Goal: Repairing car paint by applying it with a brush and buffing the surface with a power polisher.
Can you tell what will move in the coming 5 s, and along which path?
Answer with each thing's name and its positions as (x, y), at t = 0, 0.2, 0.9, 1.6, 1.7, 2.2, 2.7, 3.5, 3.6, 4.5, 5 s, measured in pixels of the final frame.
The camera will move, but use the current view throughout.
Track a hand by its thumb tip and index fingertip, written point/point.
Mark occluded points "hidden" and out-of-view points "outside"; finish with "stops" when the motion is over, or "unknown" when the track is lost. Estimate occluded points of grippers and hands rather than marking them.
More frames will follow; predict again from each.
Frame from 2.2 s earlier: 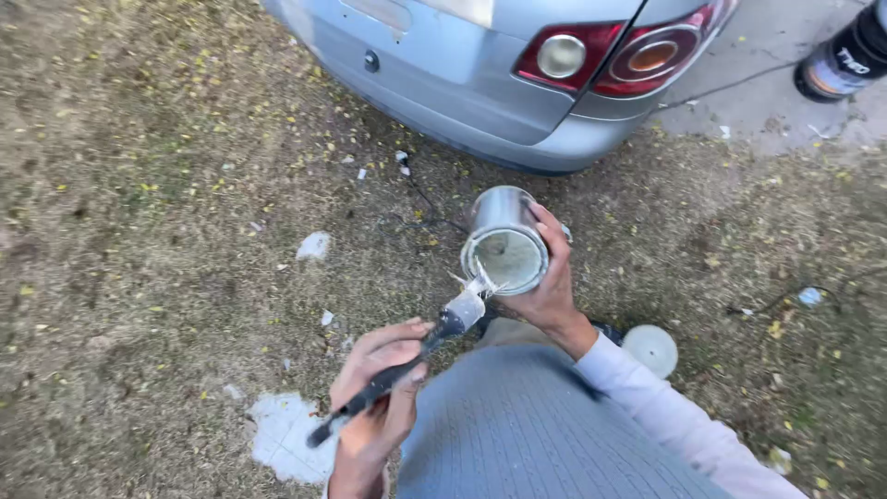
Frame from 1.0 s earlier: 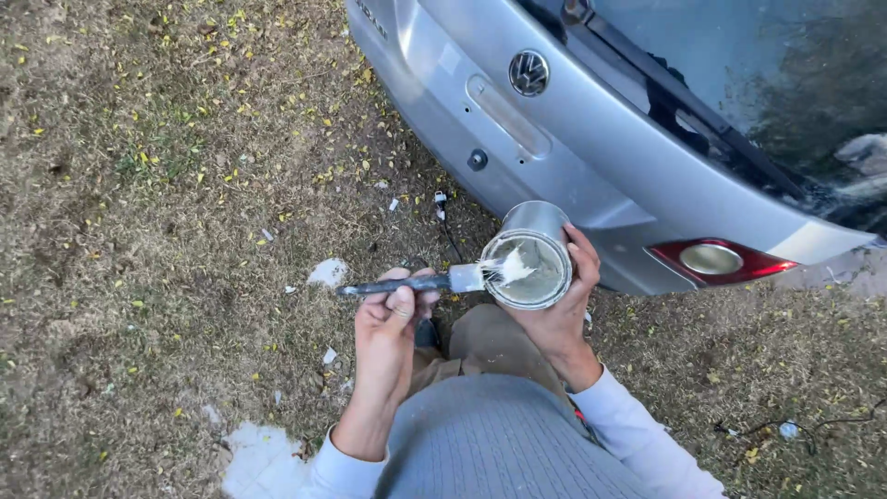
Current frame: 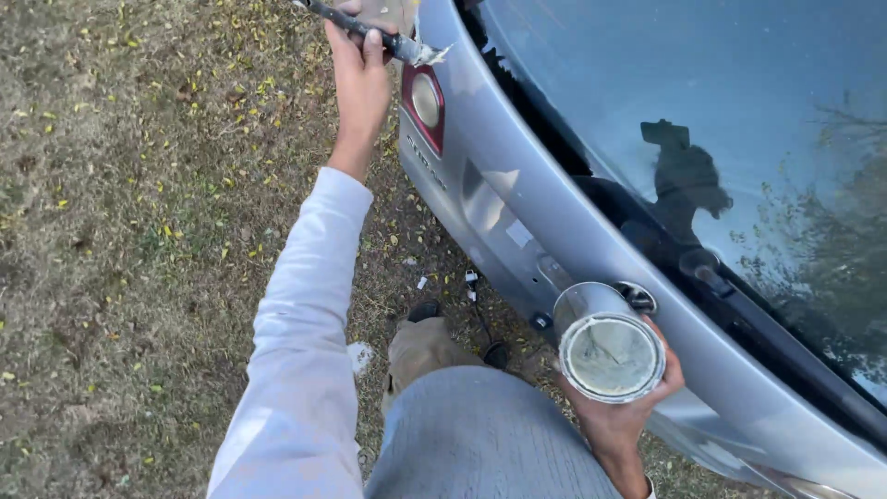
silver metal can: (604, 344) (596, 346) (563, 359) (622, 422) (622, 423) outside outside outside outside outside outside
black-handled paintbrush: (371, 33) (403, 22) (427, 166) (434, 226) (450, 243) (585, 350) (669, 383) (672, 413) (671, 391) (594, 369) (582, 349)
left hand: (372, 34)/(361, 8) (401, 24)/outside (436, 176)/(439, 161) (441, 233)/(427, 224) (456, 254)/(439, 245) (580, 374)/(580, 371) (666, 381)/(677, 384) (666, 417)/(671, 429) (676, 395)/(678, 401) (586, 382)/(592, 383) (570, 367)/(571, 361)
right hand: (558, 367)/(660, 342) (547, 362)/(655, 355) (515, 362)/(614, 386) (565, 420)/(678, 463) (567, 419)/(681, 461) outside outside outside outside outside outside

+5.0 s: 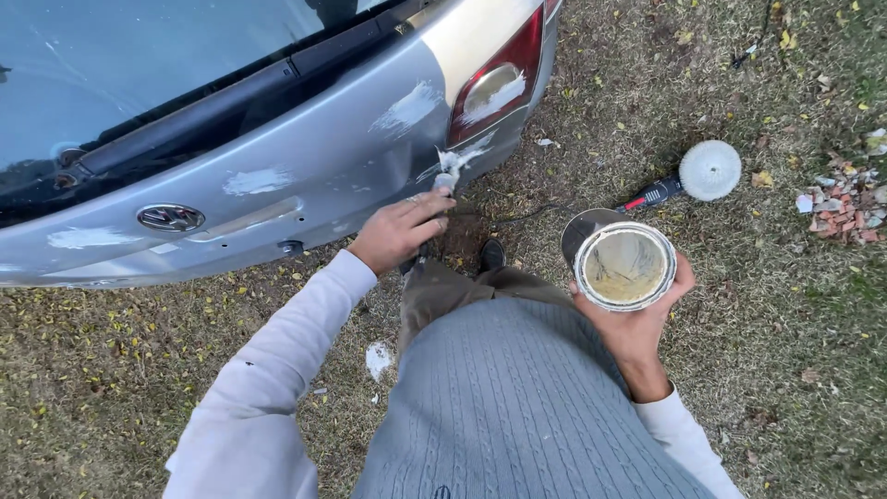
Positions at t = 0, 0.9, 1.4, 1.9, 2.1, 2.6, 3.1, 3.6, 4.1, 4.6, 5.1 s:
silver metal can: (619, 259) (620, 262) (563, 247) (577, 245) (579, 243) (584, 239) (565, 231) (539, 211) (537, 200) (533, 179) (502, 201)
black-handled paintbrush: (432, 208) (454, 191) (445, 318) (573, 309) (587, 294) (490, 294) (406, 262) (420, 247) (409, 242) (356, 282) (367, 281)
left hand: (439, 232)/(444, 221) (453, 210)/(457, 204) (450, 323)/(450, 349) (573, 284)/(583, 287) (568, 280)/(591, 276) (488, 298)/(474, 289) (406, 265)/(401, 273) (421, 248)/(415, 251) (413, 235)/(404, 245) (358, 280)/(358, 290) (370, 275)/(365, 287)
right hand: (570, 286)/(673, 249) (571, 290)/(669, 251) (532, 283)/(596, 230) (554, 275)/(607, 231) (559, 276)/(607, 237) (555, 270)/(621, 220) (554, 267)/(588, 206) (543, 252)/(553, 183) (550, 244)/(543, 165) (554, 220)/(535, 142) (533, 237)/(487, 169)

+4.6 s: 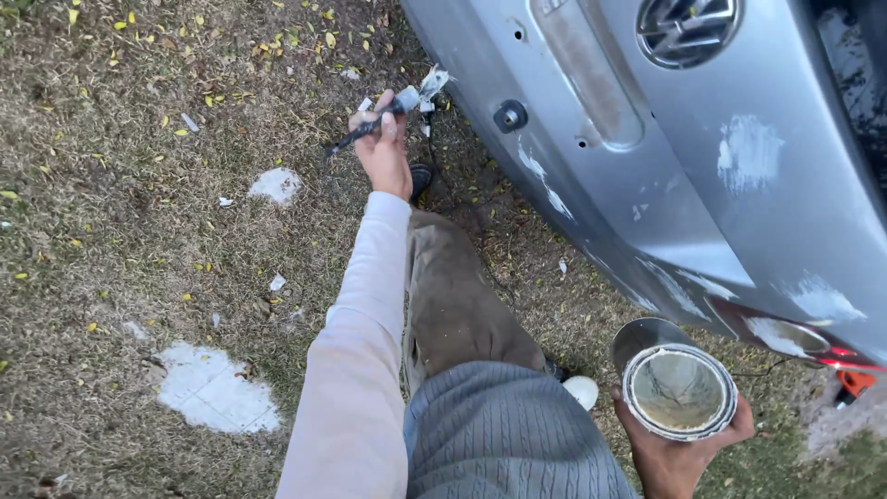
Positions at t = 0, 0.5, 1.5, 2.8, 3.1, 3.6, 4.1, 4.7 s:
silver metal can: (672, 380) (646, 360) (581, 346) (584, 326) (584, 322) (585, 319) (584, 325) (602, 341)
black-handled paintbrush: (385, 115) (407, 145) (342, 44) (438, 90) outside (469, 148) (419, 145) (479, 148)
left hand: (389, 117)/(375, 121) (417, 146)/(400, 145) (348, 43)/(327, 43) (459, 90)/(440, 90) outside (479, 164)/(479, 162) (432, 155)/(403, 148) (496, 151)/(472, 148)
right hand: (623, 399)/(736, 394) (602, 387)/(704, 358) (546, 379)/(631, 342) (541, 338)/(641, 312) (537, 342)/(641, 315) (541, 350)/(641, 314) (533, 346)/(641, 315) (552, 356)/(661, 341)

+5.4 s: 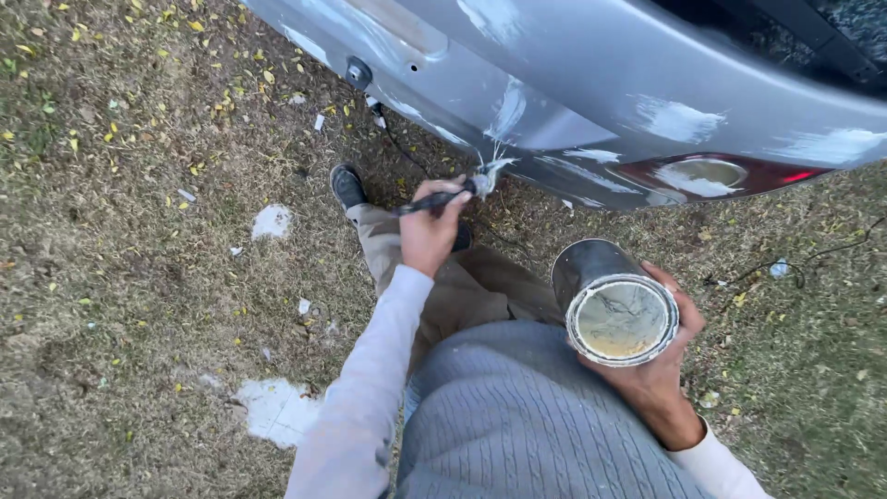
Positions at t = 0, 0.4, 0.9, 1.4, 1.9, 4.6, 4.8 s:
silver metal can: (614, 305) (612, 306) (608, 412) (595, 399) (582, 347) (583, 434) (583, 434)
black-handled paintbrush: (452, 195) (413, 170) (436, 179) (563, 337) (578, 338) hidden hidden
power polisher with round pad: hidden (644, 345) (644, 345) (644, 345) (644, 345) (472, 322) (490, 285)
left hand: (470, 200)/(459, 196) (432, 163)/(419, 159) (449, 181)/(450, 181) (534, 347)/(558, 344) (573, 341)/(571, 333) (294, 355)/(320, 328) (290, 317)/(313, 292)
right hand: (573, 338)/(669, 288) (558, 339)/(650, 291) (553, 426)/(647, 423) (537, 395)/(597, 401) (543, 343)/(575, 352) (574, 343)/(567, 287) (606, 309)/(594, 260)

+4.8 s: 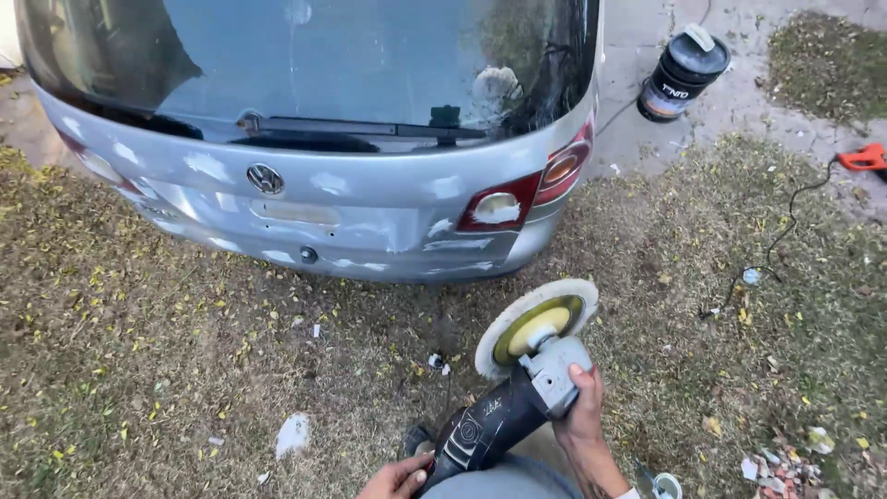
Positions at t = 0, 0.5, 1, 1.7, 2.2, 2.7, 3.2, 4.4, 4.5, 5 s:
power polisher with round pad: (516, 395) (541, 296) (501, 307) (535, 281) (492, 304) (512, 301) (532, 282) (572, 260) (573, 261) (468, 281)
left hand: (421, 477)/(433, 458) (509, 389)/(477, 361) (510, 411)/(459, 380) (512, 381)/(457, 343) (484, 421)/(427, 389) (498, 417)/(448, 378) (513, 391)/(454, 353) (559, 374)/(500, 334) (559, 382)/(499, 342) (493, 407)/(443, 378)
right hand: (576, 370)/(564, 346) (566, 255)/(574, 234) (505, 269)/(507, 244) (575, 239)/(566, 216) (506, 266)/(504, 245) (527, 259)/(528, 236) (561, 234)/(554, 210) (590, 198)/(584, 176) (590, 203)/(584, 181) (455, 222)/(451, 194)

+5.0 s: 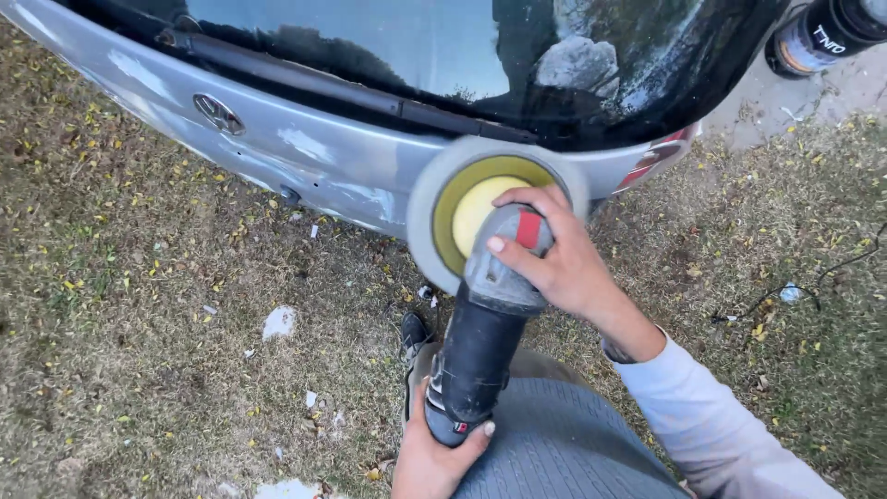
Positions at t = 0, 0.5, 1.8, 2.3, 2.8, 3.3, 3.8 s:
power polisher with round pad: (492, 305) (409, 287) (509, 298) (403, 297) (498, 303) (396, 293) (327, 277)
left hand: (486, 433)/(439, 379) (438, 417)/(402, 379) (478, 413)/(436, 354) (396, 411)/(357, 370) (430, 386)/(407, 326) (334, 380)/(324, 317) (295, 397)/(283, 341)
right hand: (497, 250)/(500, 206) (383, 238)/(390, 194) (527, 250)/(534, 212) (398, 259)/(408, 218) (550, 284)/(562, 250) (425, 258)/(445, 228) (316, 218)/(342, 186)

